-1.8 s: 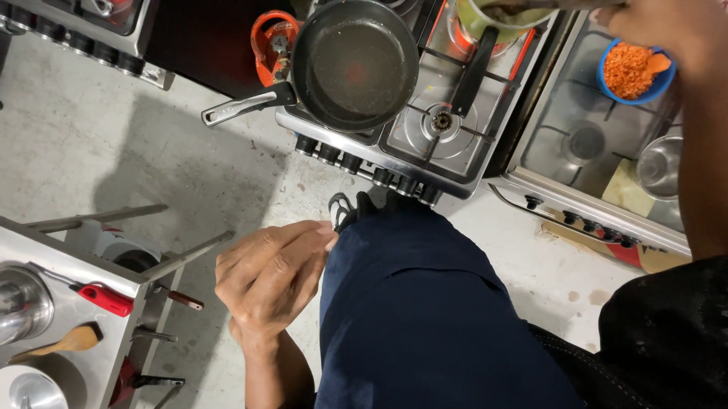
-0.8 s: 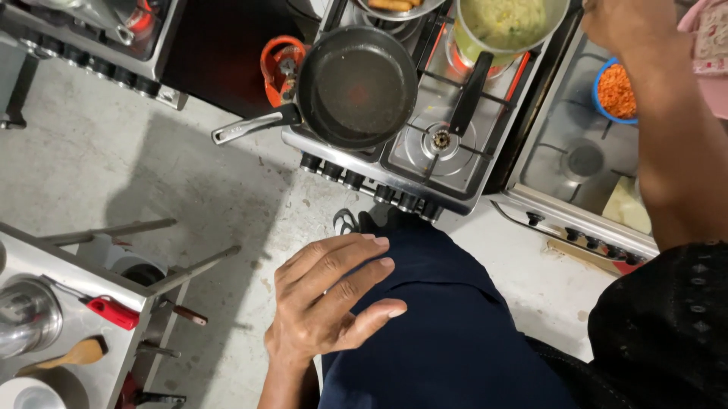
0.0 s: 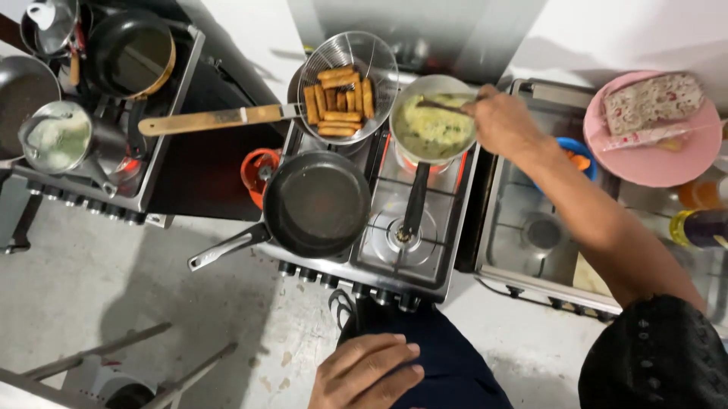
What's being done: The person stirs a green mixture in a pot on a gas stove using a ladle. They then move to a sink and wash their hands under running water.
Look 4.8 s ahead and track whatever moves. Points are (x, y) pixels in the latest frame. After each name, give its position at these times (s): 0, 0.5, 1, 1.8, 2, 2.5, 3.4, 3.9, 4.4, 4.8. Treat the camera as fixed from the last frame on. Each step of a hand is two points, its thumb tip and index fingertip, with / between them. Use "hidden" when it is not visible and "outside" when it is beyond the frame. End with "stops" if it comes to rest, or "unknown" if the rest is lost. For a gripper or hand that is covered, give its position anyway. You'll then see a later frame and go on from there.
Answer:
dark wooden stirring spoon: (450, 108) (448, 128) (474, 128) (458, 97) (458, 100) (441, 125) (481, 117) (467, 92) (461, 119) (468, 139)
left hand: (423, 398)/(413, 368) (435, 337)/(438, 333) (436, 320)/(439, 315) (448, 316)/(450, 311) (453, 307)/(449, 300) (458, 295)/(454, 288) (457, 298)/(451, 292) (457, 299)/(456, 294) stops
right hand: (478, 121)/(462, 107) (481, 126)/(455, 121) (511, 118)/(495, 122) (481, 109)/(475, 101) (480, 114)/(475, 104) (484, 128)/(454, 119) (516, 118)/(512, 120) (503, 106)/(490, 93) (508, 129)/(481, 117) (513, 143)/(483, 132)

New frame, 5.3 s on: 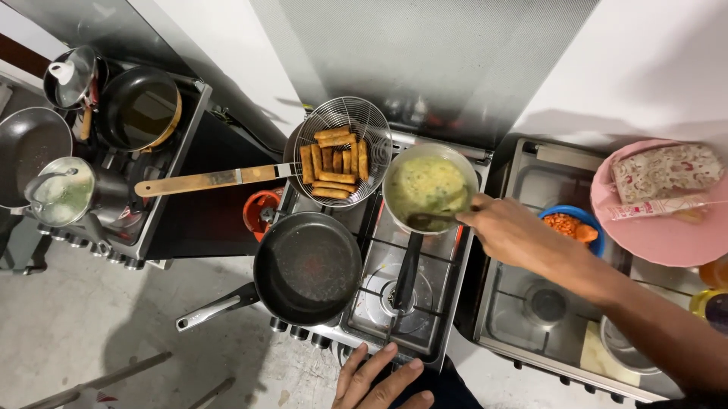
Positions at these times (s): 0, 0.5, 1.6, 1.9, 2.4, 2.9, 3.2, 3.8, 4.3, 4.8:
dark wooden stirring spoon: (441, 219) (429, 191) (466, 198) (463, 216) (435, 199) (449, 175) (456, 175) (453, 213) (453, 203) (432, 232)
left hand: (421, 407)/(426, 397) (418, 407)/(424, 398) outside/(428, 404) outside/(429, 404) outside/(427, 403) outside/(425, 405) outside/(426, 406) outside/(427, 407) outside outside
right hand: (487, 231)/(458, 217) (467, 210)/(446, 190) (508, 202)/(499, 202) (507, 212)/(478, 207) (472, 214)/(453, 200) (488, 199)/(470, 178) (497, 205)/(476, 180) (500, 232)/(476, 211) (491, 242)/(475, 212) (427, 321)/(428, 296)

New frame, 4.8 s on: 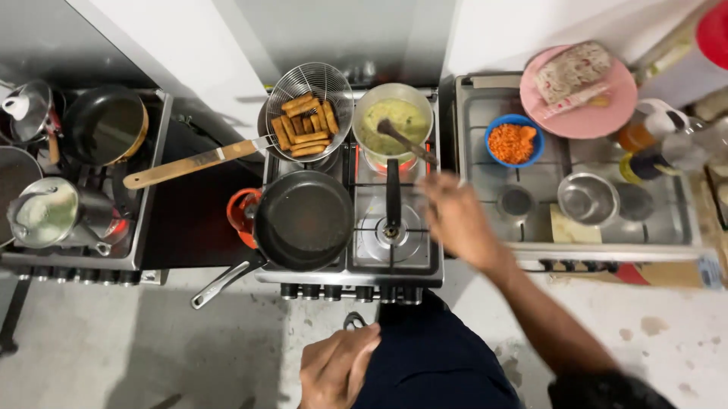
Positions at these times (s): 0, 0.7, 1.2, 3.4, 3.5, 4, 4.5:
left hand: (374, 341)/(373, 332) outside outside unknown
right hand: (422, 209)/(417, 186) outside/(387, 390) outside outside outside (509, 389)/(500, 365) (420, 212)/(415, 190)

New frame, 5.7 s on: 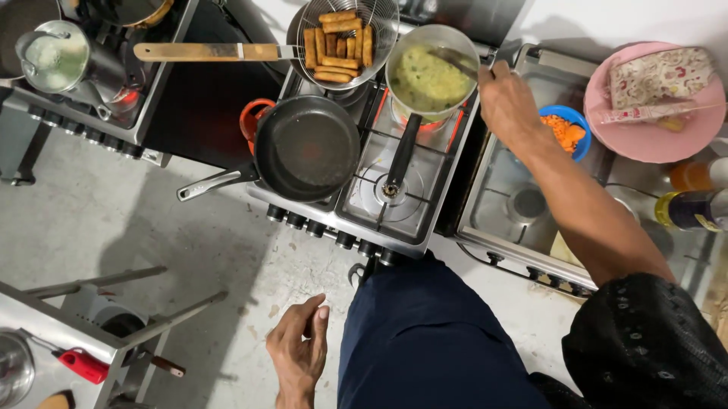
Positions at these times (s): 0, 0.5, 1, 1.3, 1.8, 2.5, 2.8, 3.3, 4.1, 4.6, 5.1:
dark wooden stirring spoon: (461, 64) (455, 96) (451, 89) (440, 63) (453, 31) (454, 78) (437, 56) (462, 35) (437, 56) (458, 46) (441, 33)
left hand: (324, 306)/(320, 297) (360, 284)/(345, 263) (429, 236)/(412, 208) (433, 222)/(416, 196) (433, 220)/(416, 198) (422, 218)/(405, 199) (418, 219)/(403, 201) unknown
right hand: (494, 91)/(488, 73) (491, 105)/(489, 92) (496, 111)/(483, 94) (466, 95)/(465, 80) (490, 66)/(480, 45) (491, 85)/(488, 81) (471, 82)/(465, 72) (494, 66)/(491, 48) (470, 55)/(456, 48) (496, 52)/(490, 50) (486, 55)/(471, 37)

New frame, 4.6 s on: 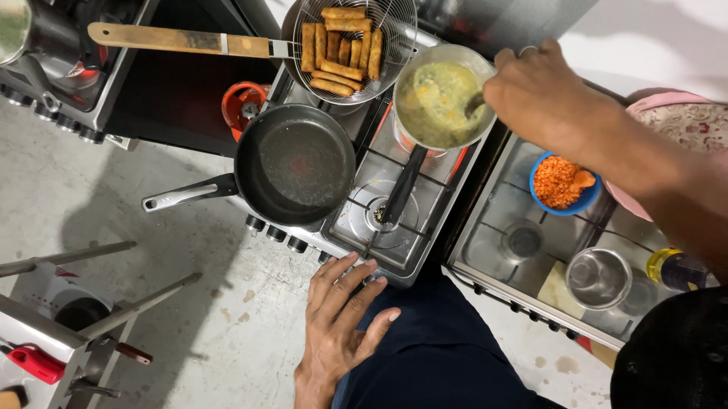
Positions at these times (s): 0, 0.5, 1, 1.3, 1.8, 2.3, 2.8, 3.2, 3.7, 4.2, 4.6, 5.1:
dark wooden stirring spoon: (477, 101) (457, 84) (460, 128) (466, 131) (476, 94) (466, 83) (457, 122) (460, 117) (480, 81) (487, 117) (475, 119) (462, 126)
left hand: (398, 311)/(382, 283) (401, 314)/(385, 287) (407, 317)/(390, 289) (407, 318)/(392, 292) (406, 320)/(390, 293) (404, 324)/(388, 297) (402, 324)/(386, 297) (402, 325)/(387, 299) (401, 326)/(386, 301) (400, 330)/(385, 304) (392, 325)/(383, 308) (370, 331)/(368, 329)
right hand: (516, 105)/(510, 99) (504, 105)/(491, 81) (491, 130)/(485, 117) (504, 136)/(500, 124) (509, 116)/(511, 98) (500, 103)/(500, 81) (494, 118)/(488, 104) (497, 117)/(491, 103) (512, 103)/(508, 82) (526, 121)/(520, 111) (507, 148)/(508, 130) (467, 208)/(472, 181)

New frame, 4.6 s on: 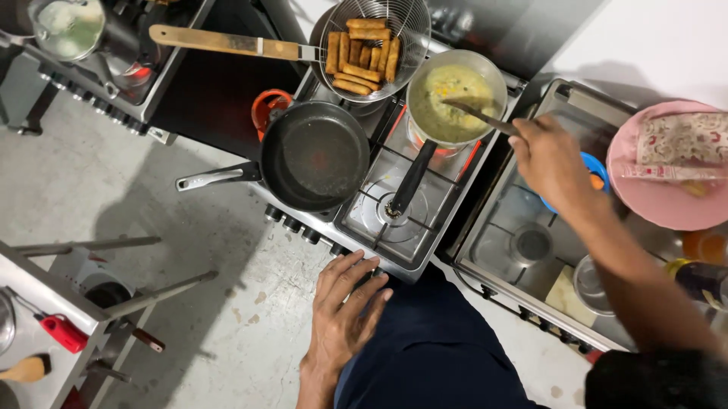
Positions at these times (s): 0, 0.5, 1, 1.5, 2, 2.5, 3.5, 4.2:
left hand: (392, 295)/(384, 277) (371, 303)/(370, 299) (320, 390)/(316, 392) outside outside outside (160, 405)/outside (264, 369)/(239, 388)
right hand: (510, 142)/(511, 126) (469, 193)/(474, 167) (340, 381)/(328, 381) (323, 400)/outside outside outside (225, 359)/(225, 343) (442, 219)/(448, 194)

